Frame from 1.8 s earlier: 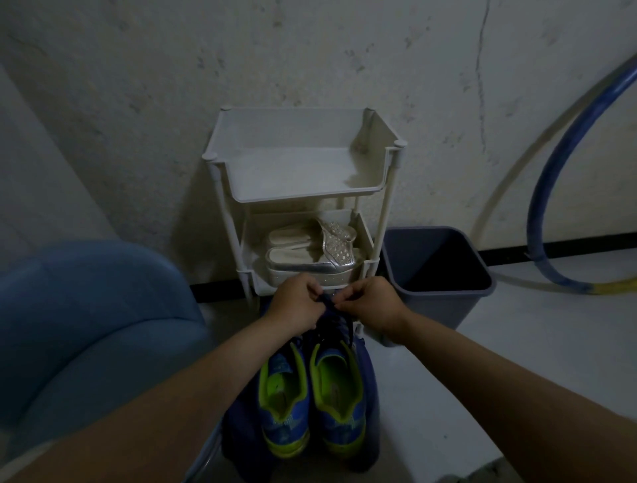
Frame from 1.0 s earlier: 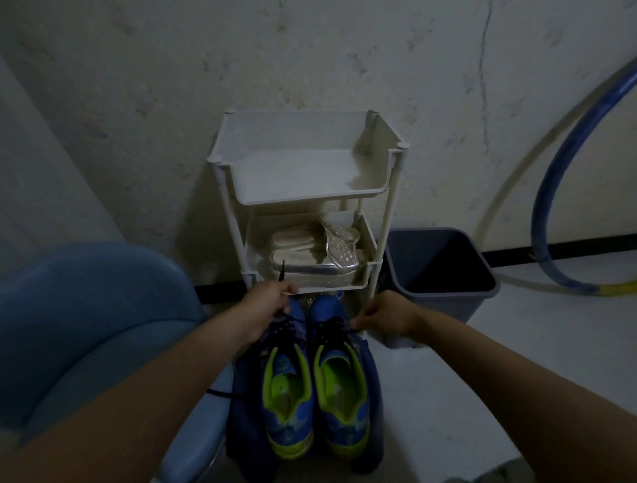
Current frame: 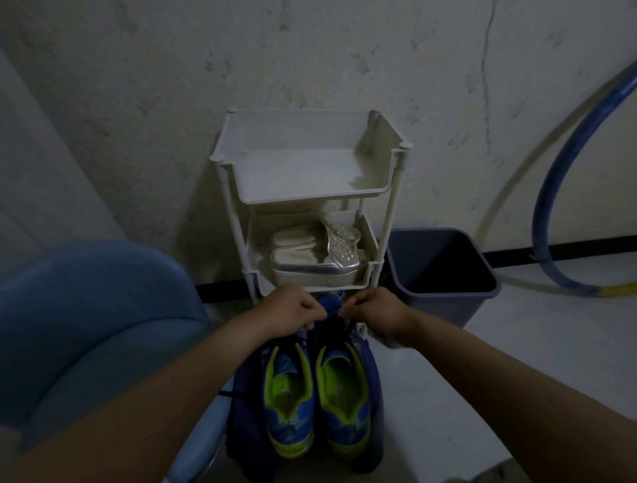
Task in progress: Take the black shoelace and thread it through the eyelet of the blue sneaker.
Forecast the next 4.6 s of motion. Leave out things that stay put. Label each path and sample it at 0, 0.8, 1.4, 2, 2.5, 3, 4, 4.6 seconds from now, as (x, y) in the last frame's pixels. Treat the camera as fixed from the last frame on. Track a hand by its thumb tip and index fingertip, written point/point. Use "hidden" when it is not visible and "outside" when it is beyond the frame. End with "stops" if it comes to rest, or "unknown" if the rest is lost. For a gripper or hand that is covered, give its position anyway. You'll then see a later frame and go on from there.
black shoelace: (332, 326) (343, 341) (349, 329) (333, 336) (330, 332) (333, 335) (339, 334) (339, 334)
left hand: (328, 313)/(326, 319) (339, 333)/(336, 341) (349, 338)/(347, 335) (331, 329)/(325, 340) (331, 320)/(324, 332) (315, 328)/(301, 340) (337, 367)/(327, 348) (275, 378)/(263, 369)
right hand: (341, 314)/(342, 317) (361, 336)/(371, 329) (357, 319)/(356, 317) (337, 340)/(342, 322) (336, 335)/(336, 330) (357, 348)/(354, 347) (349, 369)/(346, 332) (293, 362)/(302, 342)

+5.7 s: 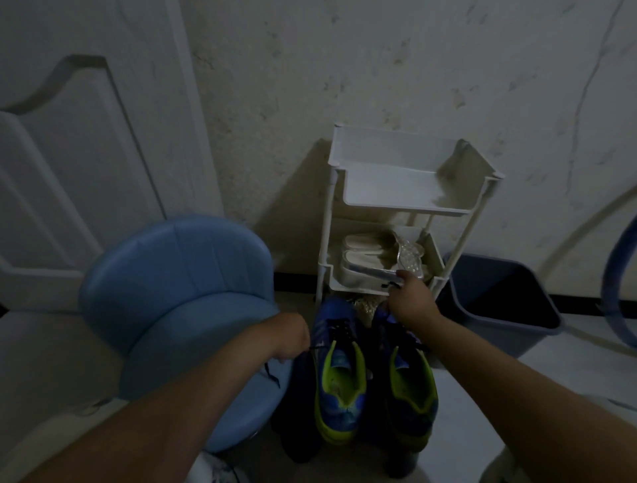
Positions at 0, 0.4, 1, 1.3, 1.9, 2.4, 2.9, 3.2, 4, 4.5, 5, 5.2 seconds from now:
left hand: (305, 337)/(304, 345) (328, 339)/(331, 338) (331, 336)/(331, 340) (323, 333)/(321, 339) (329, 330)/(330, 338) (326, 326)/(321, 331) (321, 318)/(325, 322) (322, 322)/(323, 329) (324, 324)/(331, 323) (327, 328)/(328, 326) (323, 317)/(331, 317) (324, 322)/(326, 323)
right hand: (392, 291)/(392, 278) (364, 327)/(351, 319) (357, 339)/(355, 340) (357, 329)/(361, 335) (351, 330)/(351, 334) (352, 322)/(359, 330) (346, 318)/(344, 321) (341, 316)/(344, 321) (349, 323)/(349, 327) (347, 325)/(355, 330) (353, 322)/(350, 322) (350, 320)/(350, 321)

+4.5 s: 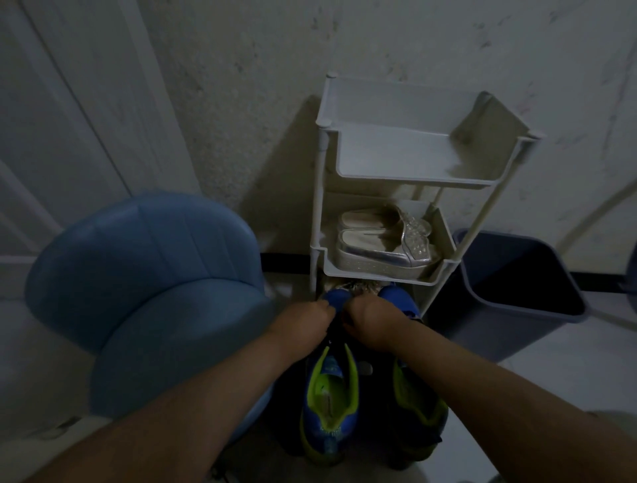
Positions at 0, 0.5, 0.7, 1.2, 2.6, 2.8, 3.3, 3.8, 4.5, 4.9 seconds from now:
blue and green sneaker: (330, 383) (332, 381) (331, 380) (331, 380) (338, 376) stops
left hand: (320, 321)/(321, 318) (316, 308)/(325, 308) (317, 314)/(320, 314) (319, 310)/(314, 310) (322, 325)/(326, 325) (324, 325)/(325, 329) (322, 333)/(315, 338) (321, 326)/(318, 326) (325, 332)/(331, 332) (319, 328)/(317, 327)
right hand: (343, 317)/(353, 322) (350, 313)/(347, 313) (347, 311)/(347, 311) (352, 312)/(357, 314) (352, 325)/(346, 326) (348, 322)/(344, 320) (342, 319)/(346, 319) (342, 320)/(345, 319) (351, 328)/(344, 328) (351, 322)/(357, 320)

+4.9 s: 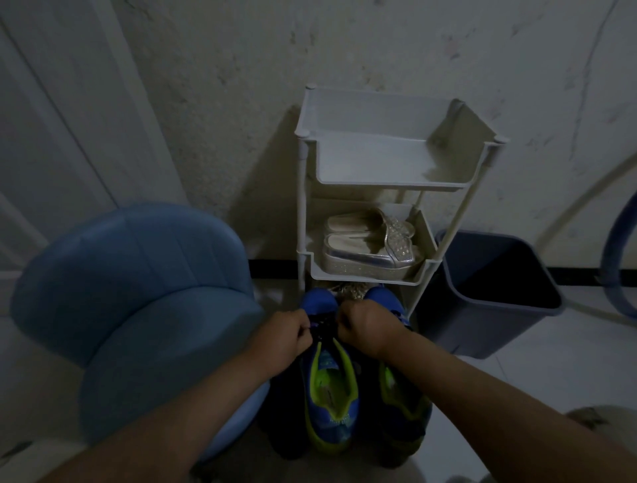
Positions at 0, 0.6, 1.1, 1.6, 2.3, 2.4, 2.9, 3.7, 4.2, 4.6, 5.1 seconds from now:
left hand: (307, 331)/(305, 330) (317, 336)/(323, 333) (307, 333)/(305, 328) (323, 363)/(311, 344) (321, 367)/(317, 342) (330, 367)/(328, 337) (314, 336)/(313, 323) (331, 350)/(316, 334) (287, 356)/(281, 369) (333, 369)/(324, 352) (319, 352)/(325, 345)
right hand: (337, 323)/(344, 322) (337, 334)/(334, 330) (341, 328)/(344, 319) (336, 353)/(340, 324) (332, 339)/(335, 334) (338, 345)/(341, 339) (324, 358)/(337, 334) (334, 339)/(347, 332) (366, 344)/(353, 344) (333, 362)/(334, 337) (335, 346)/(342, 335)

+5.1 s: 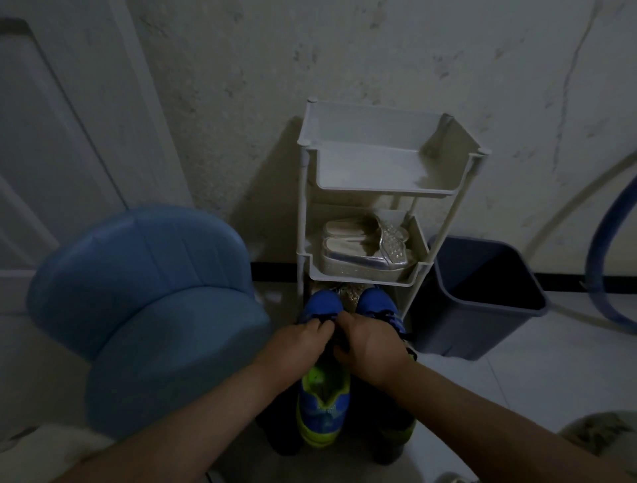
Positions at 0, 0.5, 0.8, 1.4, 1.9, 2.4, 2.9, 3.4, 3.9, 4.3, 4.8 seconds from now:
black shoelace: (328, 323) (328, 323) (327, 329) (316, 328) (320, 278) (336, 277) (334, 291) (326, 282) (330, 286) (327, 296) (332, 318)
left hand: (317, 346)/(322, 339) (313, 358)/(319, 343) (323, 346)/(317, 322) (297, 304)/(282, 320) (320, 274)/(332, 274) (333, 299)/(331, 255) (330, 284)/(343, 276) (325, 283)/(329, 277) (329, 279)/(337, 270) (289, 270)/(294, 271) (318, 320)/(314, 324)
right hand: (332, 340)/(338, 330) (336, 333)/(338, 330) (330, 344)/(337, 329) (370, 319)/(355, 327) (333, 276)/(335, 290) (337, 264)/(328, 269) (338, 298)/(345, 310) (331, 274)/(329, 287) (338, 278)/(333, 293) (353, 283)/(351, 297) (345, 304)/(349, 301)

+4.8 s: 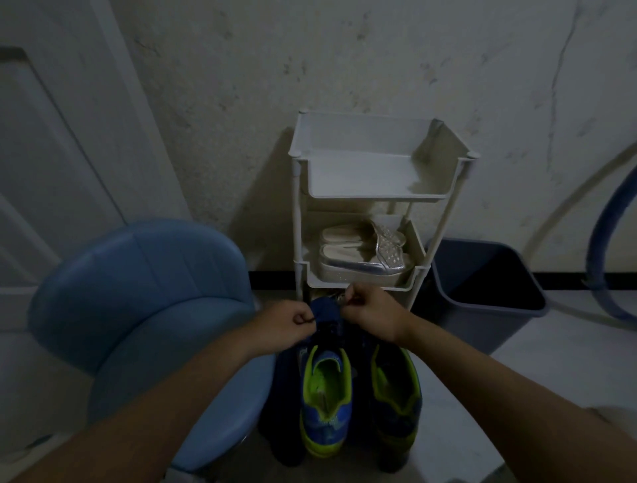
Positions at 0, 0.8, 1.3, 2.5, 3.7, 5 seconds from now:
black shoelace: (327, 327) (324, 338) (324, 322) (335, 324) (315, 331) (328, 333)
left hand: (316, 328)/(311, 332) (297, 338)/(296, 348) (321, 306)/(319, 318) (338, 329)/(335, 340) (326, 312)/(319, 332) (309, 316)/(313, 330)
right hand: (341, 311)/(346, 308) (350, 327)/(351, 328) (323, 312)/(329, 319) (340, 319)/(339, 317) (321, 332)/(325, 326) (345, 347)/(348, 339)

